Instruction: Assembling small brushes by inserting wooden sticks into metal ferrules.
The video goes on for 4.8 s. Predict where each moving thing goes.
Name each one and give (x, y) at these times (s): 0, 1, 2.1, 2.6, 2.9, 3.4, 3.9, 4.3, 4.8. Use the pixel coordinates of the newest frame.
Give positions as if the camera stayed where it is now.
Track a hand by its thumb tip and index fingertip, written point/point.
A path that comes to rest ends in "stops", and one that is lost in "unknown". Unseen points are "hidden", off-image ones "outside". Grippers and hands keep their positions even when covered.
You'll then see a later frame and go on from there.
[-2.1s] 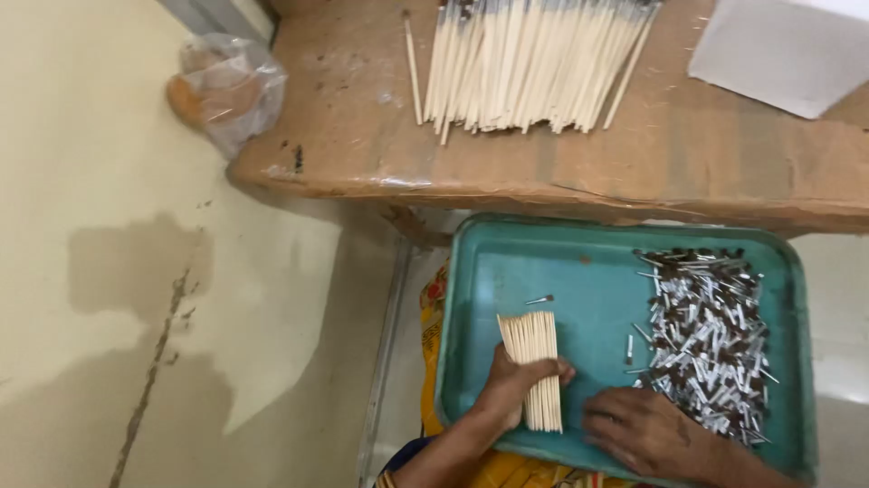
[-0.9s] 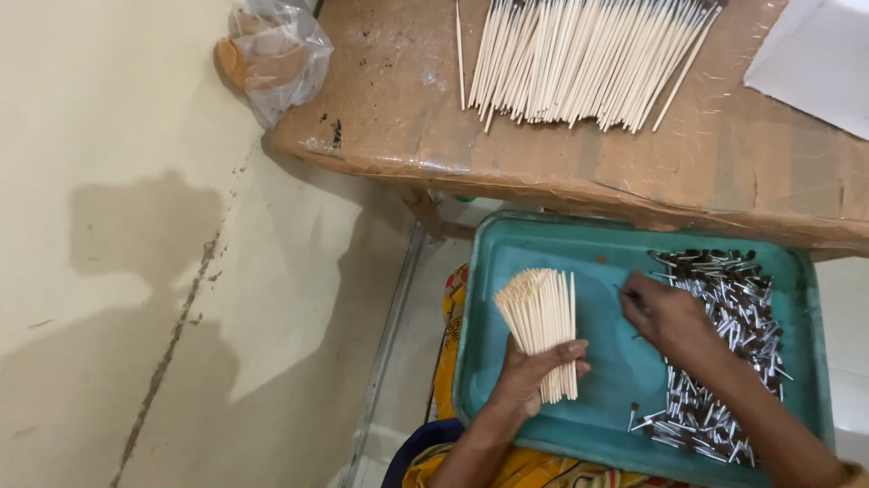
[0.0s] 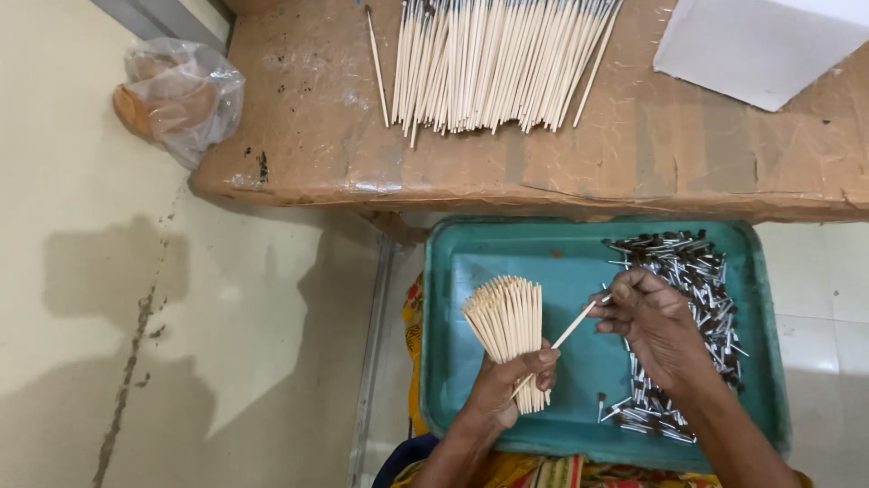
bundle of wooden sticks: (512, 336) (475, 320) (544, 375) (498, 341) (488, 336) (499, 333) (537, 344) (496, 356) (521, 339)
metal ferrule with bristles: (603, 298) (517, 290) (441, 307) (441, 307) hidden hidden hidden hidden hidden
single wooden stick: (561, 340) (509, 347) (450, 360) stops
single wooden stick: hidden hidden hidden hidden (528, 328) (532, 345) (571, 340) (533, 351) hidden
left hand: (548, 357)/(545, 349) (510, 336)/(500, 326) (544, 376)/(536, 353) (528, 359)/(520, 339) (523, 350)/(516, 337) (531, 345)/(534, 335) (563, 364)/(555, 347) (521, 383)/(512, 371) (555, 358)/(547, 328)
right hand: (625, 287)/(615, 289) (620, 274)/(612, 251) (583, 307)/(579, 314) (617, 277)/(610, 253) (609, 268)/(608, 269) (586, 280)/(582, 280) (591, 311)/(593, 320) (613, 274)/(623, 265) (605, 285)/(600, 283)

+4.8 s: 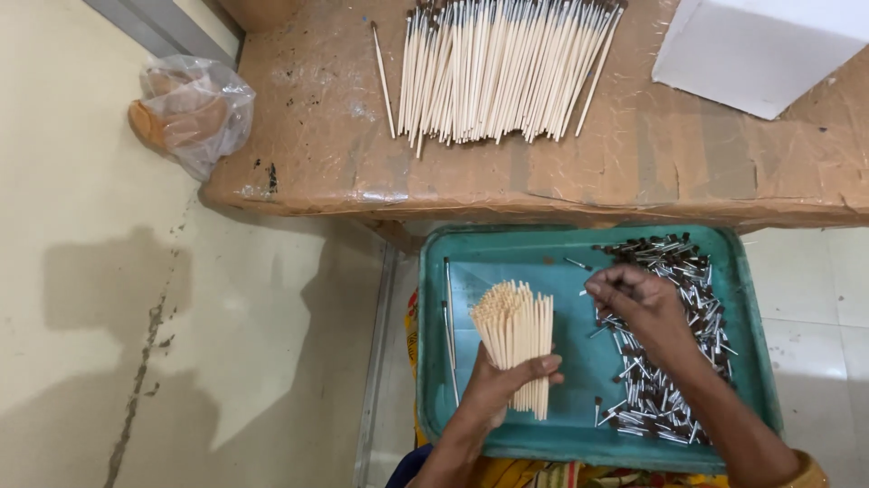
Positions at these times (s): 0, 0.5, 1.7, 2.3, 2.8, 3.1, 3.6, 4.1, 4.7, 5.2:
bundle of wooden sticks: (517, 343) (515, 339) (498, 340) (508, 344) (557, 382) (543, 375) (500, 348) (513, 354) (504, 359) (485, 339)
single wooden stick: hidden hidden (531, 342) (540, 365) (565, 343) (548, 339) hidden hidden hidden hidden
single wooden stick: hidden hidden hidden hidden hidden hidden (528, 352) (543, 373) (530, 360) hidden
left hand: (550, 361)/(542, 332) (550, 354)/(550, 346) (533, 360)/(520, 334) (544, 356)/(544, 347) (556, 384)/(544, 365) (533, 398)/(533, 379) (531, 366)/(524, 351) (546, 369)/(541, 344) (519, 383)/(510, 363) (525, 358)/(514, 334)
right hand: (597, 289)/(592, 288) (607, 291)/(599, 299) (576, 282)/(575, 281) (593, 297)/(587, 302) (579, 329)/(580, 341) (591, 302)/(600, 300) (590, 289)/(593, 284) (594, 307)/(589, 315) (611, 272)/(614, 264) (587, 289)/(578, 295)

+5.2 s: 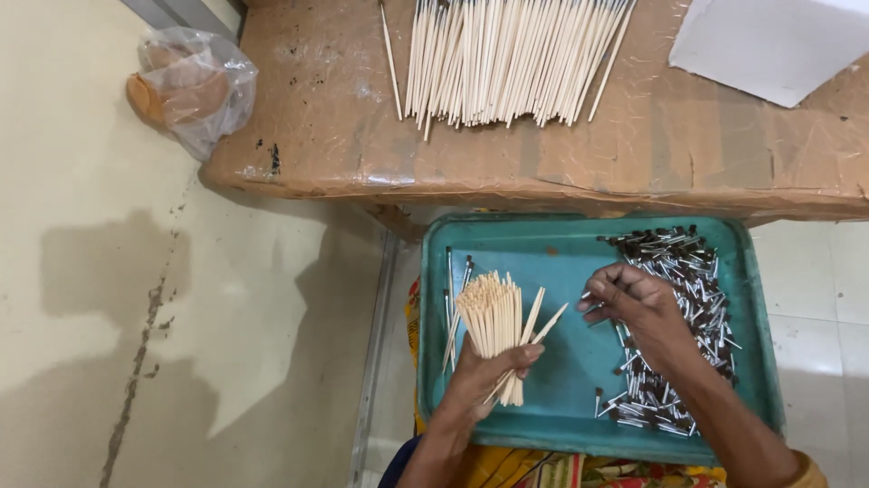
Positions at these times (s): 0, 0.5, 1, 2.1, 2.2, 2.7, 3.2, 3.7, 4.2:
bundle of wooden sticks: (494, 331) (510, 331) (550, 374) (548, 357) (552, 374) (504, 342) (497, 335) (506, 336) (491, 349)
single wooden stick: (535, 342) (556, 340) hidden hidden hidden hidden hidden hidden hidden
left hand: (535, 351)/(523, 326) (551, 355)/(538, 335) (516, 395)/(521, 369) (544, 379)/(550, 347) (538, 383)/(538, 361) (527, 365)/(520, 346) (536, 344)/(528, 335) (543, 349)/(533, 334) (513, 370)/(505, 352)
right hand: (600, 283)/(590, 288) (591, 303)/(586, 310) (635, 322)/(622, 278) (591, 318)/(587, 325) (589, 322)/(579, 330) (623, 287)/(610, 273) (595, 272)/(596, 258) (596, 291)/(592, 299) (557, 270)/(547, 259)

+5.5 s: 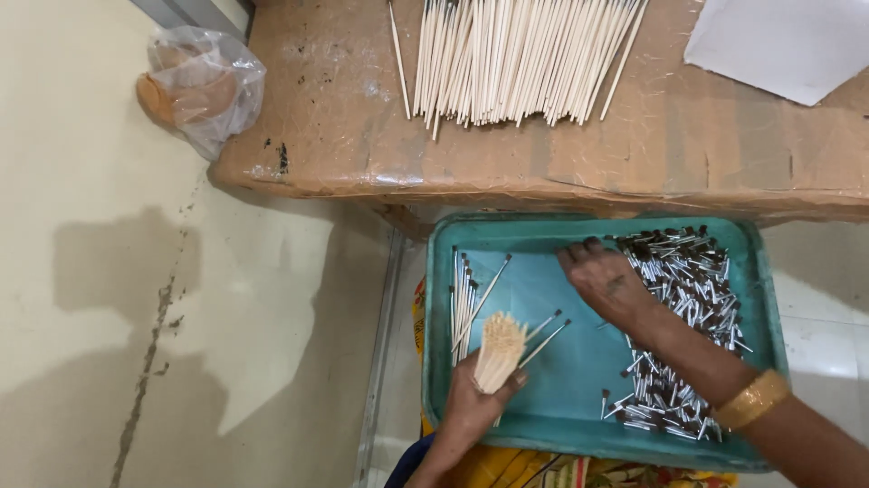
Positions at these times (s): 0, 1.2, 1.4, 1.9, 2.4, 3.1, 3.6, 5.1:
bundle of wooden sticks: (498, 352) (512, 355) (497, 348) (516, 342) (521, 340) (523, 350) (514, 335) (515, 330)
left hand: (524, 374)/(514, 357) (525, 375)/(518, 353) (522, 371)/(514, 358) (554, 357)/(548, 345) (562, 359)/(553, 346) (531, 371)/(523, 350) (549, 347)/(545, 336) (550, 344)/(547, 335)
right hand: (578, 270)/(570, 254) (626, 339)/(602, 309) (626, 331)/(605, 309) (619, 292)/(609, 299) (604, 308)/(603, 313) (643, 281)/(636, 269) (612, 287)/(603, 286) (610, 291)/(606, 296)

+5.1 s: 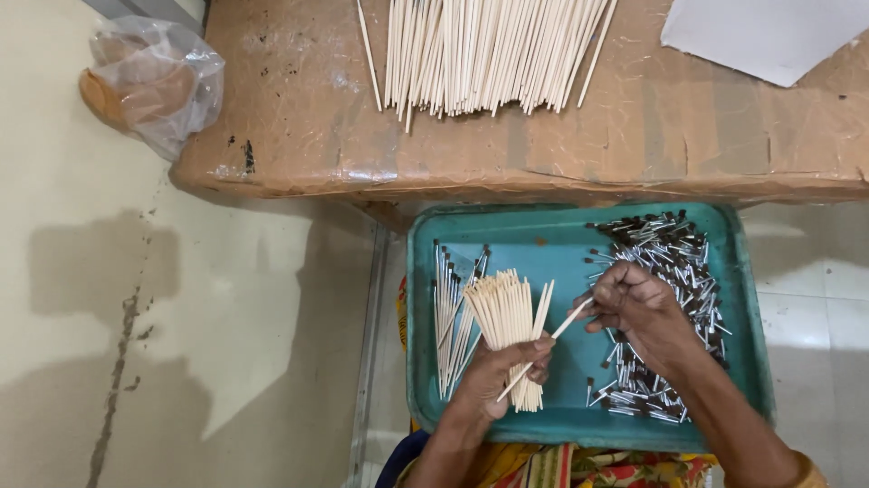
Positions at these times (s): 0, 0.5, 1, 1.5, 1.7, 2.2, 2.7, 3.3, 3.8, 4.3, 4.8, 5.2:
bundle of wooden sticks: (508, 332) (520, 355) (499, 332) (544, 353) (525, 354) (498, 336) (511, 342) (499, 342) (508, 337) (518, 339) (550, 356) (534, 360)
single wooden stick: hidden hidden (533, 345) (571, 325) hidden hidden hidden hidden hidden hidden hidden hidden
single wooden stick: hidden hidden hidden hidden hidden hidden hidden hidden (539, 338) (541, 363) hidden hidden
left hand: (544, 345)/(541, 335) (513, 372)/(509, 343) (537, 345)/(533, 331) (549, 369)/(549, 345) (511, 372)/(515, 344) (536, 346)/(531, 331) (543, 349)/(546, 342) (526, 358)/(517, 340) (542, 353)/(532, 328) (549, 358)/(544, 331) (556, 378)/(556, 347) (512, 377)/(517, 352)
right hand: (604, 288)/(600, 293) (596, 283)/(601, 289) (602, 265)/(602, 263) (588, 303)/(592, 309) (596, 308)/(590, 289) (590, 275)/(586, 270) (607, 286)/(600, 288) (615, 280)/(609, 271) (596, 284)/(586, 284) (602, 293)/(593, 299) (589, 315)/(586, 321) (642, 296)/(609, 276)

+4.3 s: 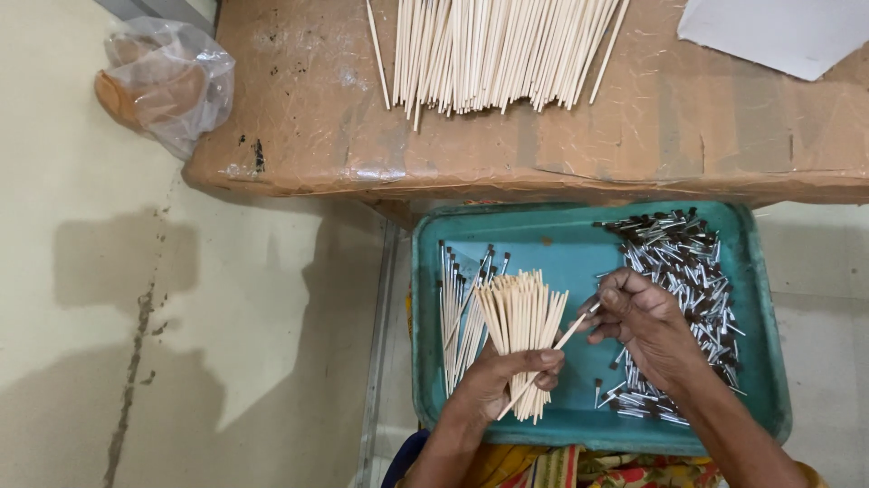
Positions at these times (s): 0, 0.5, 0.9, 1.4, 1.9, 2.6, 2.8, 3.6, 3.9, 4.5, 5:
bundle of wooden sticks: (523, 338) (555, 354) (538, 358) (502, 335) (513, 338) (500, 345) (500, 349) (531, 335) (566, 369) (506, 328) (544, 343)
single wooden stick: hidden hidden hidden (538, 345) (550, 357) (553, 362) (559, 374) hidden hidden hidden hidden
single wooden stick: hidden hidden hidden hidden hidden hidden hidden (562, 356) (581, 328) hidden hidden
single wooden stick: hidden hidden hidden hidden hidden hidden hidden hidden hidden (539, 340) (574, 317)
left hand: (553, 357)/(549, 329) (561, 377)/(562, 346) (516, 375)/(521, 350) (540, 348)/(525, 331) (555, 351)/(546, 331) (527, 369)/(518, 360) (538, 362)/(526, 346) (567, 344)/(562, 334) (545, 375)/(549, 355) (544, 340)/(537, 327) (552, 362)/(558, 332)
right hand: (609, 291)/(600, 298) (595, 314)/(592, 320) (650, 295)/(617, 274) (618, 273)/(623, 260) (609, 293)/(605, 301) (633, 291)/(623, 272) (628, 277)/(630, 269) (623, 293)/(621, 299) (617, 301)/(608, 305) (593, 269)/(592, 267) (590, 293)/(588, 304)

